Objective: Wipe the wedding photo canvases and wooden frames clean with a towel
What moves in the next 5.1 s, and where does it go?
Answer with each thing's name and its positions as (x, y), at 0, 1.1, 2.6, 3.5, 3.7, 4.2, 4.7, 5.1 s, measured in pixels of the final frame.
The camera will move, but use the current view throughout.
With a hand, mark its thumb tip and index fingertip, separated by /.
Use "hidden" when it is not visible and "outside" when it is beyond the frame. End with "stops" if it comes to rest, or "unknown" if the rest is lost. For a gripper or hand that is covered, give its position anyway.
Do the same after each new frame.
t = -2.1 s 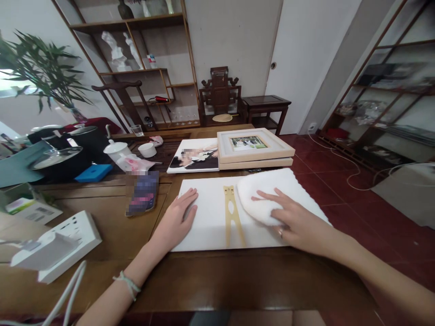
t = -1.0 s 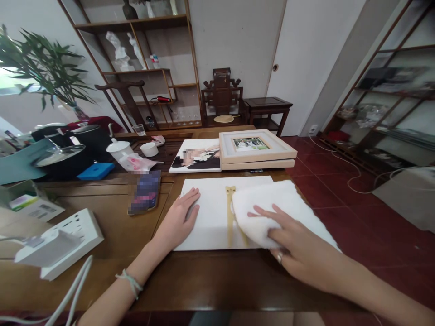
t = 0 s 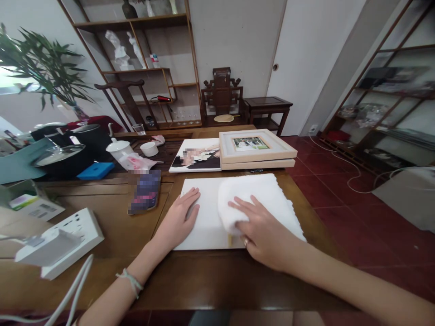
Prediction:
white fluffy towel: (257, 204) (241, 222) (232, 189) (237, 220) (233, 188) (211, 195) (242, 206) (269, 188)
left hand: (199, 206)/(202, 195) (198, 206)/(204, 196) (199, 206)/(202, 195) (197, 207)/(202, 196) (194, 201)/(198, 192) (181, 198)/(184, 177) (198, 204)/(199, 193) (198, 204)/(200, 194)
right hand: (246, 235)/(235, 233) (220, 276)/(217, 261) (224, 219)/(217, 215) (224, 272)/(219, 263) (221, 214)/(216, 210) (198, 231)/(191, 226) (240, 244)/(231, 240) (267, 215)/(257, 215)

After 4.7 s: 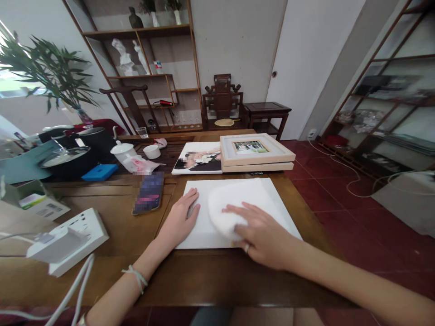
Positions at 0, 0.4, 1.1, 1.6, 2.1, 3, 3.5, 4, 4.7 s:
white fluffy towel: (243, 206) (269, 189) (268, 187) (274, 202) (276, 197) (293, 247) (267, 183) (283, 226) (266, 182)
right hand: (241, 242)/(232, 239) (267, 215)/(257, 216) (258, 210)/(259, 213) (275, 233)/(269, 239) (277, 232)/(273, 238) (304, 302)/(298, 312) (257, 199)/(254, 201) (285, 269)/(280, 276) (254, 201)/(250, 201)

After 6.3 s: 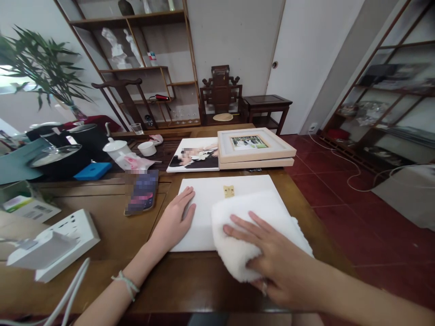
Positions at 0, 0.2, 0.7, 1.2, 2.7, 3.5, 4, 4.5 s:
white fluffy towel: (255, 231) (244, 197) (238, 216) (233, 189) (230, 197) (229, 234) (225, 177) (231, 239)
left hand: (196, 204)/(196, 193) (196, 205)/(196, 193) (195, 205)/(196, 193) (195, 205)/(196, 194) (196, 205)/(196, 193) (190, 209)/(196, 193) (195, 205)/(196, 193) (189, 211)/(197, 193)
right hand: (249, 283)/(244, 277) (236, 231)/(228, 225) (232, 270)/(225, 264) (223, 218)/(220, 216) (215, 231)/(210, 226) (212, 289)/(209, 279) (206, 196)/(202, 192) (209, 299)/(206, 285)

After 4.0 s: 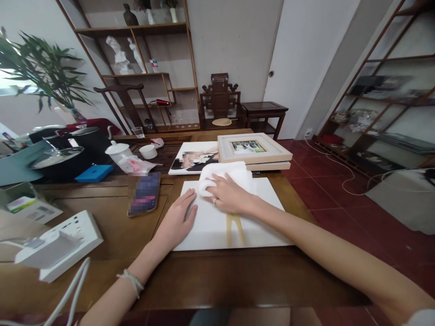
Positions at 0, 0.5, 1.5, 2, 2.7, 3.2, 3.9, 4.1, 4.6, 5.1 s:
white fluffy towel: (226, 179) (232, 238) (217, 221) (226, 182) (230, 179) (274, 231) (277, 197) (294, 249) (262, 179) (275, 241)
left hand: (197, 206)/(198, 195) (192, 211)/(198, 195) (186, 198)/(191, 186) (199, 204)/(203, 199) stops
right hand: (208, 197)/(204, 194) (213, 293)/(209, 282) (214, 271)/(211, 268) (210, 200)/(211, 201) (217, 191)/(219, 196) (263, 268)/(258, 269) (272, 225)/(264, 228) (294, 301)/(283, 305) (250, 195)/(244, 196) (274, 290)/(265, 294)

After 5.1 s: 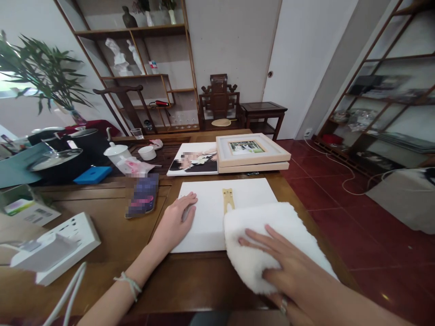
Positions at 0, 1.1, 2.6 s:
white fluffy towel: (273, 243) (230, 193) (271, 194)
left hand: (196, 208)/(200, 202) (194, 207)/(200, 202) (178, 194)/(179, 194)
right hand: (271, 293)/(262, 297) (212, 219)/(211, 218) (251, 207)/(246, 210)

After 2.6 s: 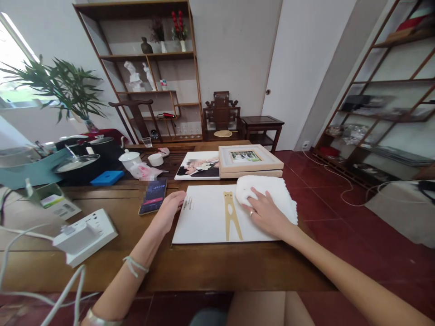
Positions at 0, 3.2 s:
white fluffy towel: (266, 197) (263, 220)
right hand: (248, 206)/(244, 209) (203, 177)/(197, 170)

